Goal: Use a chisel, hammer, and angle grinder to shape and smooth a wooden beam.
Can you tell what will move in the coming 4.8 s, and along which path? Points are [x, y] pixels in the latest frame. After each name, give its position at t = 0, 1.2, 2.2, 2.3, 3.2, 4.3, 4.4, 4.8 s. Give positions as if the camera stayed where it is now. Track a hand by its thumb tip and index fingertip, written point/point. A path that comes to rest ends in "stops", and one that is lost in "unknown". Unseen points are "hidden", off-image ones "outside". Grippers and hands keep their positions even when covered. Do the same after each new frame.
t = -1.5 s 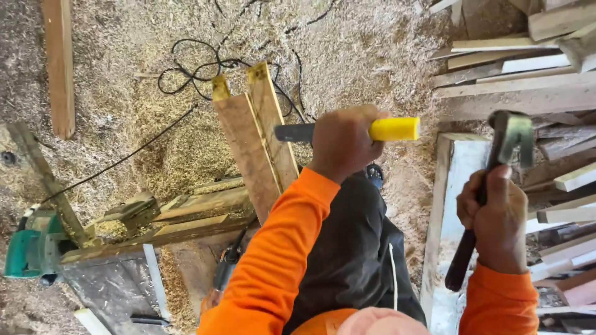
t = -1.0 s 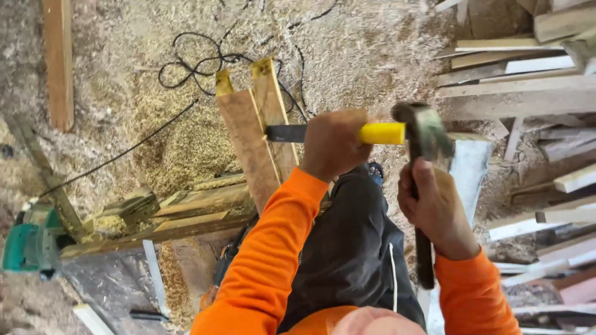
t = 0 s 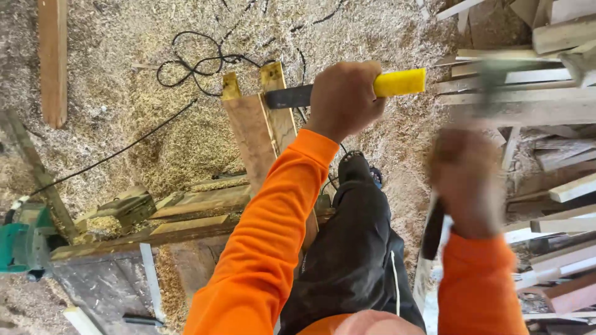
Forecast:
yellow-handled chisel: [356, 88] [348, 107] [205, 114] [205, 114] hidden [331, 143] [251, 105] [307, 99]
claw hammer with black handle: [461, 158] [428, 165] [459, 205] [457, 203] [193, 261] [495, 273] [490, 270] [461, 242]
left hand: [381, 83]/[375, 82] [377, 101]/[374, 94] [242, 86]/[232, 102] [244, 86]/[234, 105] [269, 106]/[261, 91] [366, 134]/[360, 135] [294, 90]/[286, 92] [338, 97]/[327, 93]
right hand: [478, 130]/[455, 159] [455, 136]/[435, 167] [473, 188]/[435, 211] [466, 195]/[431, 219] [257, 329]/[292, 206] [490, 257]/[494, 237] [487, 257]/[493, 235] [455, 233]/[462, 202]

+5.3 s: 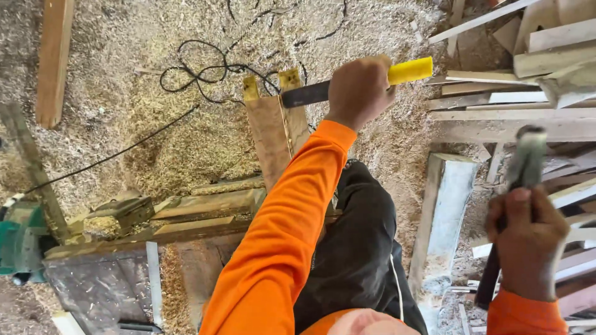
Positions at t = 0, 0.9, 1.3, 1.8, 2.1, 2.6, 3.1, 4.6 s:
yellow-handled chisel: [363, 82] [354, 93] [268, 158] [259, 165] [323, 209] [365, 149] [364, 146] [392, 172]
claw hammer with black handle: [510, 214] [438, 160] [474, 231] [461, 247] [469, 260] [503, 261] [547, 214] [468, 232]
left hand: [391, 78]/[384, 73] [379, 96]/[375, 90] [300, 140]/[289, 131] [283, 164]/[284, 151] [349, 212]/[340, 207] [394, 143]/[379, 146] [395, 134]/[378, 141] [409, 171]/[407, 165]
right hand: [517, 186]/[501, 194] [439, 133]/[427, 127] [482, 200]/[472, 191] [469, 222]/[452, 219] [479, 231]/[461, 224] [525, 235]/[503, 222] [581, 194]/[556, 174] [470, 206]/[456, 211]

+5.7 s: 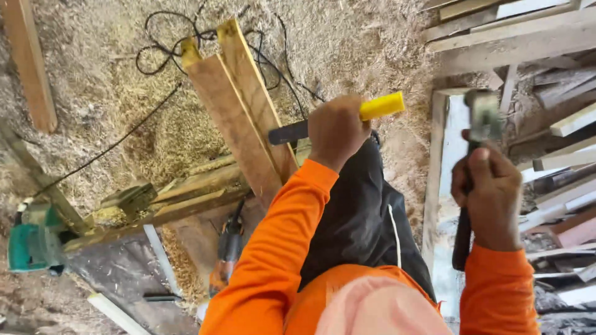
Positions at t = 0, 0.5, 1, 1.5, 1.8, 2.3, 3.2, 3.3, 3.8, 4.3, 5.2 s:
yellow-handled chisel: [343, 117] [344, 145] [347, 160] [347, 164] [343, 162] [341, 150] [341, 143] [338, 144] [356, 170] [349, 168] [352, 181]
claw hammer with black handle: [472, 177] [428, 178] [527, 204] [481, 200] [465, 206] [508, 198] [434, 187] [429, 190] [484, 225] [428, 207] [499, 240]
left hand: [368, 117]/[362, 113] [370, 135]/[367, 129] [375, 149]/[369, 146] [378, 153]/[364, 162] [376, 150]/[367, 151] [373, 136]/[360, 141] [366, 137]/[360, 135] [368, 139]/[368, 132] [386, 162]/[373, 166] [380, 158]/[363, 166] [383, 166]/[367, 176]
right hand: [477, 150]/[459, 147] [425, 161]/[414, 148] [540, 188]/[521, 168] [493, 184]/[471, 166] [478, 186]/[459, 169] [526, 186]/[503, 168] [431, 171]/[417, 161] [426, 174]/[414, 165] [486, 206]/[472, 213] [424, 204]/[418, 197] [507, 225]/[487, 204]

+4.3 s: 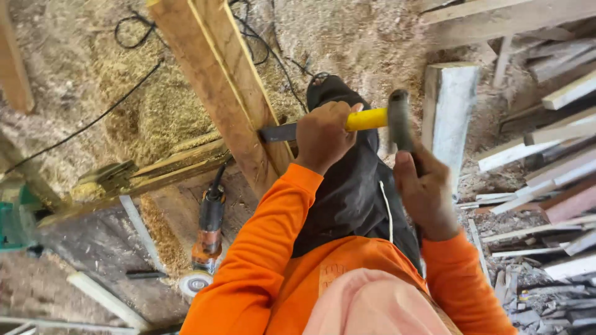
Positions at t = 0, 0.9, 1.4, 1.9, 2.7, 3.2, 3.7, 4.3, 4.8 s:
yellow-handled chisel: [331, 125] [334, 139] [334, 138] [339, 150] [343, 163] [340, 167] [345, 173] [356, 183] [345, 185]
claw hammer with black handle: [413, 163] [484, 185] [440, 179] [472, 198] [504, 209] [423, 204] [523, 225] [469, 213] [414, 217]
left hand: [362, 112]/[345, 121] [366, 122]/[349, 133] [364, 128]/[347, 140] [370, 136]/[352, 148] [376, 148]/[357, 162] [373, 153]/[354, 165] [374, 158]/[355, 171] [384, 169]/[366, 180] [378, 175]/[363, 181]
right hand: [408, 159]/[403, 155] [492, 167]/[473, 150] [437, 159]/[424, 168] [478, 179]/[462, 178] [515, 187]/[494, 171] [421, 192]/[413, 178] [532, 209]/[515, 190] [466, 198]/[452, 205] [441, 210]/[432, 194]

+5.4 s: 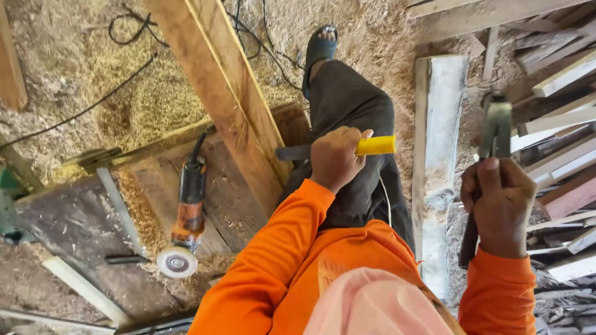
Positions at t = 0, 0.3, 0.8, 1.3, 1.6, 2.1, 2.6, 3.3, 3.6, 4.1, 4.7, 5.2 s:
yellow-handled chisel: [340, 149] [337, 154] [324, 152] [333, 153] [333, 162] [323, 164] [286, 98] [296, 171] [192, 203] [128, 266] [128, 266] hidden
claw hammer with black handle: [484, 177] [457, 182] [397, 188] [480, 181] [424, 190] [398, 193] [466, 178] outside [232, 63] [152, 184] [154, 179] [154, 179]
orange and black angle grinder: [188, 214] [188, 214] [188, 214] [188, 214] [188, 214] [188, 214] [188, 214] [188, 214] [188, 214] [188, 214] [166, 168] outside
left hand: [370, 137]/[353, 148] [365, 142]/[348, 152] [363, 141]/[349, 149] [366, 145]/[349, 157] [369, 150]/[352, 162] [364, 150]/[348, 161] [318, 80]/[307, 72] [275, 158]/[256, 157] [148, 222]/[125, 228] [272, 225]/[264, 255] [299, 183]/[288, 230] [282, 174]/[296, 207]
right hand: [487, 158]/[471, 169] [454, 172]/[441, 177] [408, 175]/[402, 166] [463, 180]/[455, 186] [430, 180]/[422, 167] [402, 189]/[396, 172] [482, 156]/[468, 173] [412, 35]/outside [197, 106]/[166, 94] [137, 212]/[115, 214] [179, 163]/[152, 171] outside

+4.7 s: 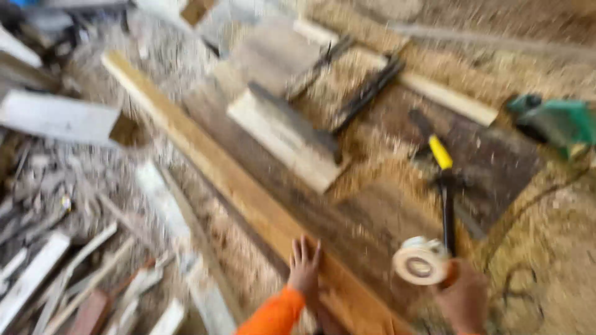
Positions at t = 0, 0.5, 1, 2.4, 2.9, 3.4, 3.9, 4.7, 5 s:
orange and black angle grinder: [442, 272] outside hidden outside outside outside outside [249, 261] [254, 260]
left hand: [330, 290]/[317, 241] [348, 297]/[323, 273] outside/[363, 323] outside outside [346, 326]/[351, 307] outside [232, 284]/[246, 285] [236, 279]/[252, 282]
right hand: [433, 278]/[452, 264] outside unknown

